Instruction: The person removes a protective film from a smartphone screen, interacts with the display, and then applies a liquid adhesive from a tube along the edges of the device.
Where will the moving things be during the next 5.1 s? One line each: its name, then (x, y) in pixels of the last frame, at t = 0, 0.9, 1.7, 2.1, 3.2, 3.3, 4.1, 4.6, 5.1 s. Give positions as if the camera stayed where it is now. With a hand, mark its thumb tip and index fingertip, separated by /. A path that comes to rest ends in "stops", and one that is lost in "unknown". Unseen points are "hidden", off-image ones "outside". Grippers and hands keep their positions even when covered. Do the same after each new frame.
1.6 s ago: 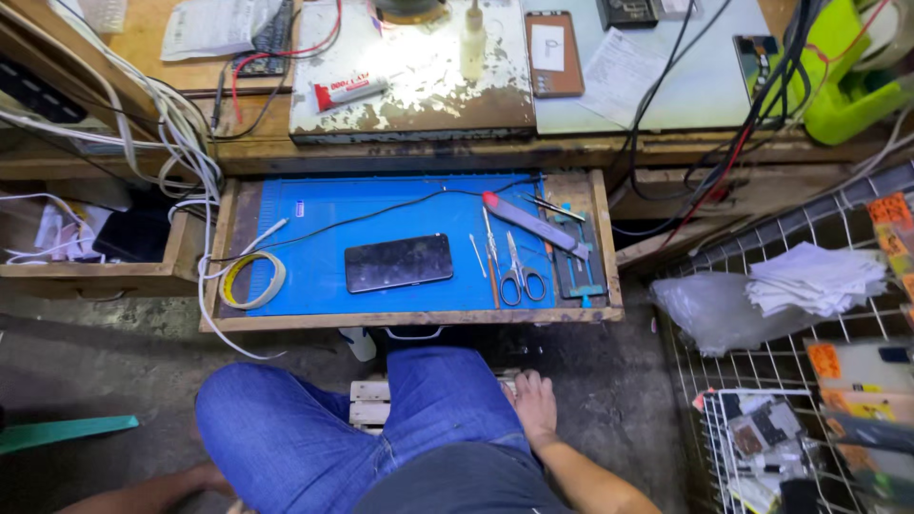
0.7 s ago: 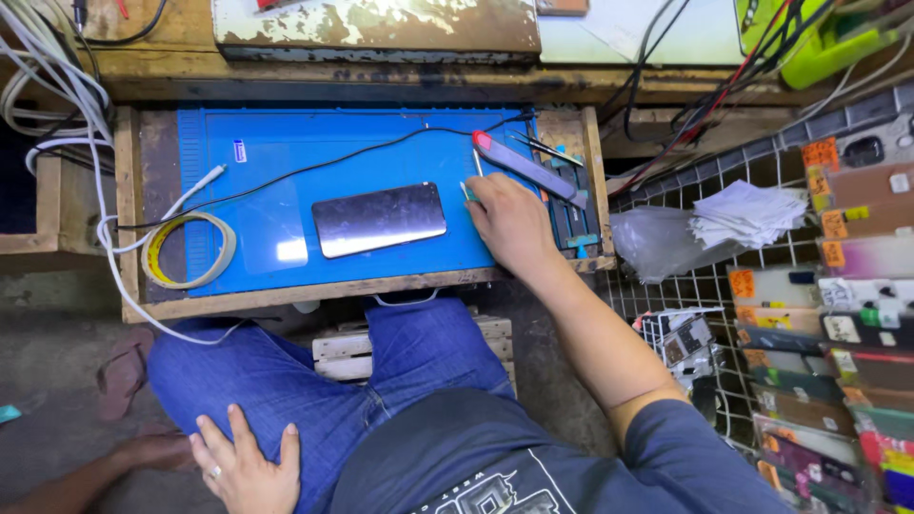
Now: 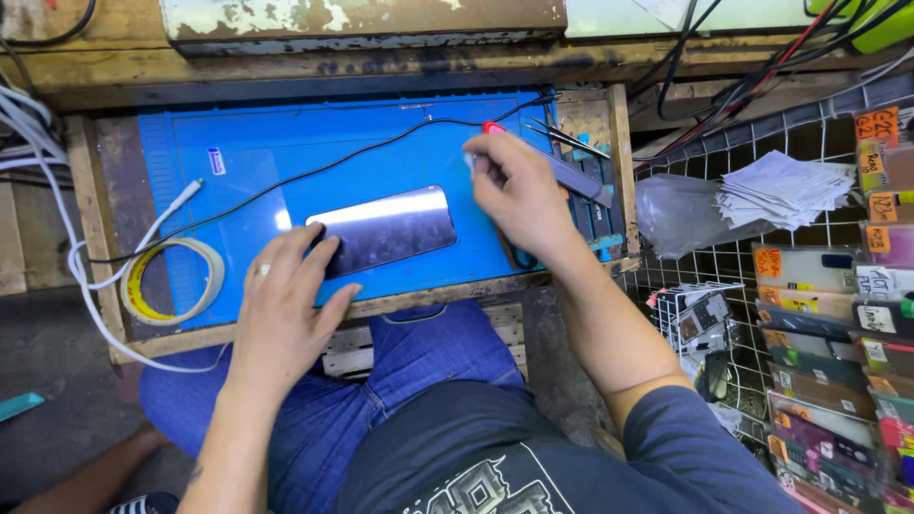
clear glass screen protector: (253, 211) (253, 211) (253, 211) (248, 214) (231, 272) (204, 289) (228, 316) (243, 328) (238, 285)
left hand: (350, 290)/(328, 241) (364, 273)/(332, 203) (345, 294)/(312, 222) (298, 265)/(250, 227) (185, 309)/(177, 301) (157, 328)/(152, 315) (195, 332)/(201, 315) (214, 337)/(217, 322) (226, 284)/(223, 268)
right hand: (476, 178)/(468, 152) (420, 264)/(408, 193) (446, 269)/(443, 199) (438, 263)/(438, 198) (443, 267)/(442, 227) (448, 258)/(447, 223) (429, 272)/(415, 213) (423, 259)/(396, 198) (429, 250)/(400, 184)

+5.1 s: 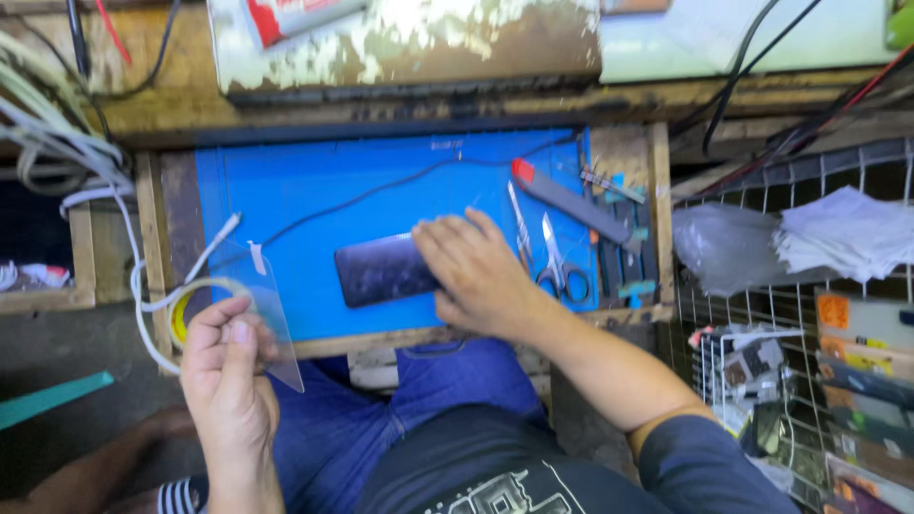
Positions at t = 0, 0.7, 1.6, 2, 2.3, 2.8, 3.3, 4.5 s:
clear glass screen protector: (260, 314) (361, 180) (287, 250) (275, 266) (286, 261) (314, 205) (317, 212) (334, 287)
left hand: (245, 322)/(244, 303) (347, 194)/(338, 172) (273, 253)/(270, 232) (257, 275)/(255, 250) (275, 268)/(272, 244) (294, 230)/(288, 211) (315, 243)/(292, 212) (350, 334)/(342, 279)
right hand: (443, 294)/(418, 230) (455, 286)/(428, 212) (387, 333)/(384, 271) (426, 315)/(450, 257) (560, 354)/(612, 304) unknown

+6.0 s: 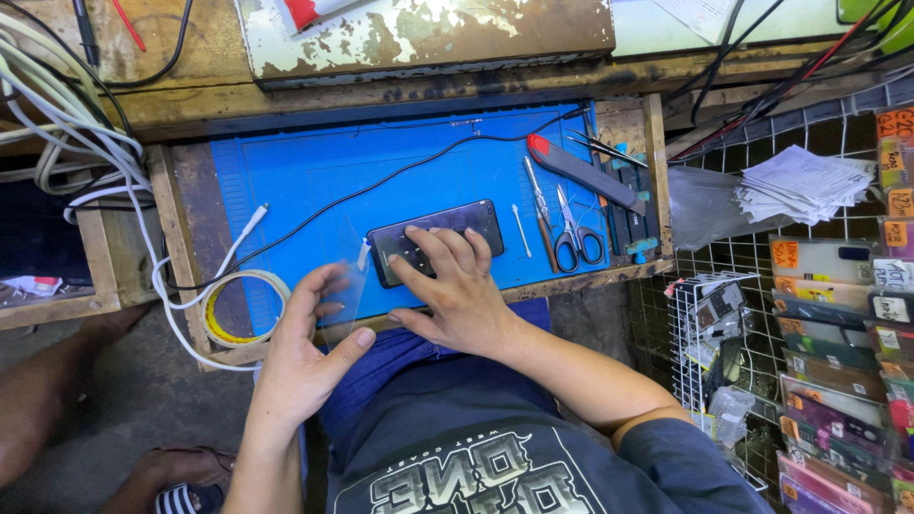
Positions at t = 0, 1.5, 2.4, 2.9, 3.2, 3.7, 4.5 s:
clear glass screen protector: (337, 293) (343, 285) (352, 284) (369, 283) (365, 284) (358, 282) (352, 292)
left hand: (370, 333)/(337, 267) (374, 335)/(341, 266) (379, 335)/(343, 266) (393, 328)/(363, 263) (390, 330)/(366, 268) (381, 329)/(359, 267) (368, 326)/(357, 270)
right hand: (395, 316)/(394, 262) (414, 328)/(407, 282) (427, 323)/(429, 274) (507, 257)/(517, 240) (502, 253)/(511, 239) (441, 294)/(439, 259) (511, 257)/(517, 245)

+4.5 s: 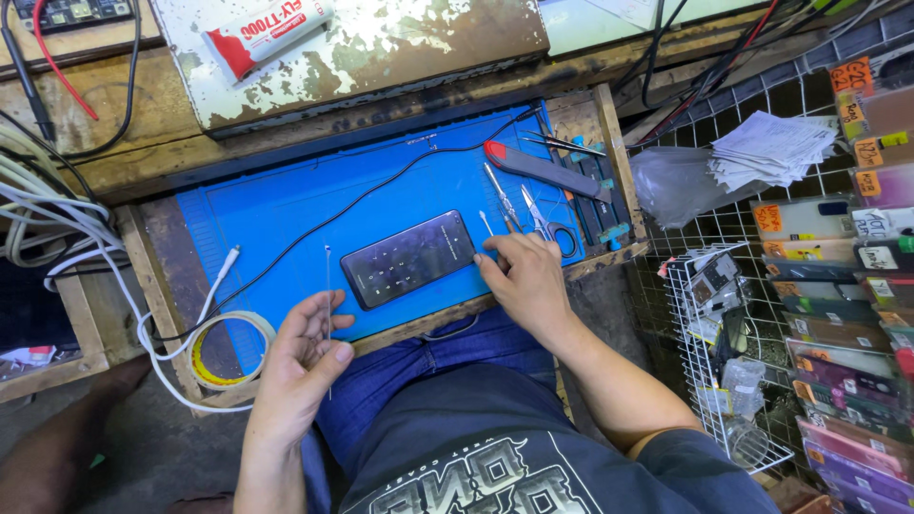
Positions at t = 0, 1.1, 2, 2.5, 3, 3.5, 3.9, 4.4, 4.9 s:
clear glass screen protector: (328, 317) (327, 315) (321, 317) (325, 319) (326, 320) (331, 322) (332, 321) (239, 365) (110, 474)
thin smudged protective film: (408, 258) (408, 258) (408, 258) (408, 258) (407, 260) (401, 261) (382, 268) (353, 280) hidden
left hand: (348, 348)/(332, 294) (348, 345)/(336, 293) (340, 346)/(338, 295) (343, 347)/(340, 296) (342, 349)/(340, 297) (348, 353)/(343, 299) (347, 356)/(344, 301) (282, 403)/(268, 332) outside/(123, 427)
right hand: (480, 261)/(485, 248) (476, 254)/(481, 245) (475, 250)/(483, 253) (475, 250)/(482, 256) (474, 252)/(480, 254) (450, 255)/(456, 259) (392, 285)/(398, 289) (316, 342)/(328, 344) (258, 452)/(268, 443)

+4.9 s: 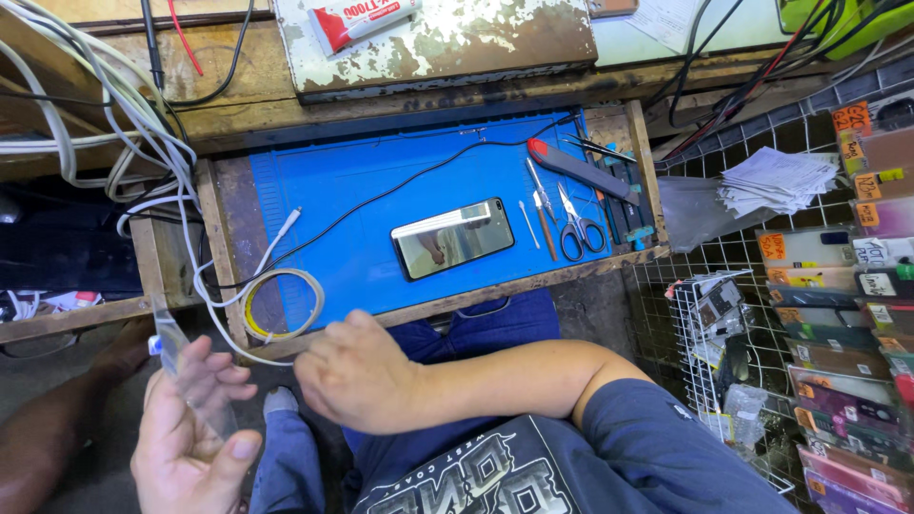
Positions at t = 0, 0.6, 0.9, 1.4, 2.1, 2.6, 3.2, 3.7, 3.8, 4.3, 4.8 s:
clear glass screen protector: (193, 378) (359, 336) (437, 291) (463, 298) (431, 336) (389, 262) (466, 215) stops
clear backing sheet with white tab: hidden hidden hidden (469, 298) (444, 338) (421, 371) hidden hidden hidden hidden hidden
left hand: (259, 429)/(201, 342) (377, 367)/(319, 299) (422, 329)/(389, 260) (451, 336)/(434, 265) (421, 357)/(399, 306) (413, 297)/(347, 246) (455, 254)/(437, 193) (462, 255)/(445, 191) stops
right hand: (310, 389)/(321, 379) (524, 356)/(526, 350) (552, 357)/(549, 353) (520, 292)/(510, 271) (474, 331)/(480, 313) (486, 342)/(483, 334) (593, 299)/(592, 293) (576, 297)/(581, 290) (573, 297)/(577, 291) (554, 301)/(560, 297) (547, 315)/(541, 298)

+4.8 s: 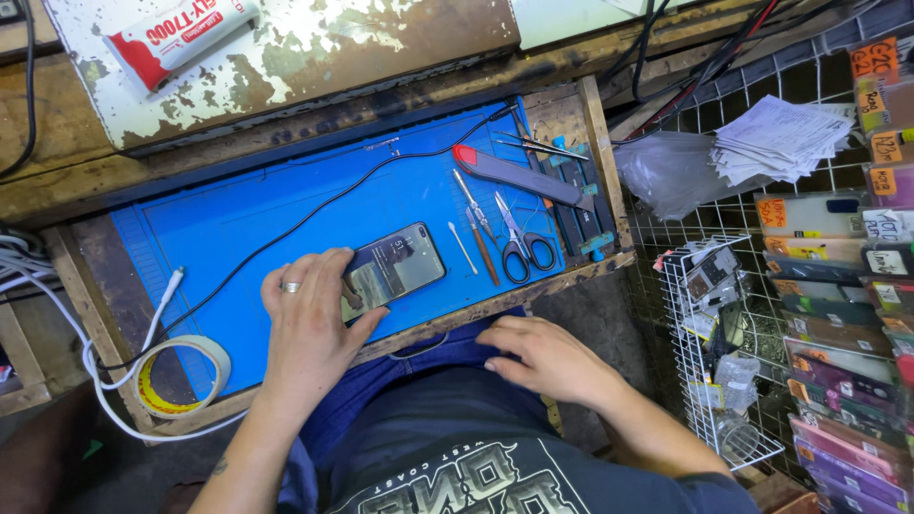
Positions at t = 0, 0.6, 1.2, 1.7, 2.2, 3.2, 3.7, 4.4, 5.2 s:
left hand: (382, 315)/(348, 253) (383, 318)/(349, 257) (381, 320)/(348, 255) (375, 324)/(344, 256) (375, 325)/(343, 254) (376, 326)/(335, 241) (371, 329)/(325, 245) (357, 336)/(306, 253) (354, 336)/(300, 256)
right hand: (492, 362)/(488, 339) (448, 284)/(428, 257) (460, 279)/(428, 256) stops

